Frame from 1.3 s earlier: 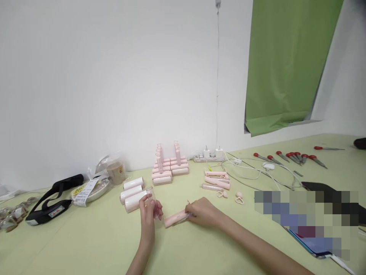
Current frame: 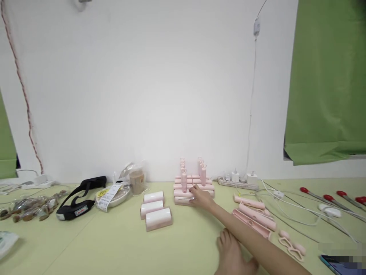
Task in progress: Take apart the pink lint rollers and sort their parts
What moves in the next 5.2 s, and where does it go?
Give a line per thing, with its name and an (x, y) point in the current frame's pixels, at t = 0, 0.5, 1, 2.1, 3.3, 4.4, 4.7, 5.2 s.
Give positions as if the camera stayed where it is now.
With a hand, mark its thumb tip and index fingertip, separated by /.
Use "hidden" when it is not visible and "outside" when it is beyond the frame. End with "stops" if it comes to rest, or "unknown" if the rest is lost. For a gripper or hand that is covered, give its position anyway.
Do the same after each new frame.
thin metal prying tool: (193, 188) (224, 233) (241, 223) (230, 240) (216, 254) (224, 200) (204, 187) (246, 207)
pink lint roller with heart-loop handle: (184, 195) (215, 237) (222, 214) (213, 260) outside stops
translucent pink roller cover: (184, 202) (215, 251) (213, 232) stops
white adhesive roll: (184, 200) (212, 245) (211, 219) (201, 256) (189, 243) (207, 206) (205, 201) (209, 221)
right hand: (191, 202)/(189, 193) (221, 242)/(217, 225) (229, 219)/(221, 211) (233, 242)/(225, 241) (222, 257)/(209, 257) (219, 201)/(217, 203) (199, 188)/(200, 187) (252, 186)/(248, 186)

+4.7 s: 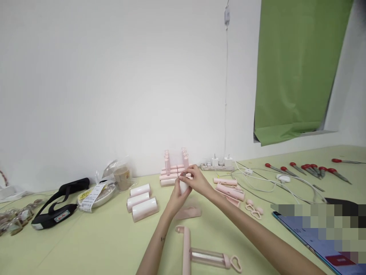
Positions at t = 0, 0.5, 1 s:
thin metal prying tool: (184, 175) (218, 187) (224, 213)
white adhesive roll: (184, 186) (190, 203) (189, 198)
left hand: (190, 185)/(187, 177) (194, 210)/(193, 196) (194, 205)/(192, 192)
right hand: (180, 176)/(182, 175) (222, 168)/(220, 169) (217, 191)/(215, 191)

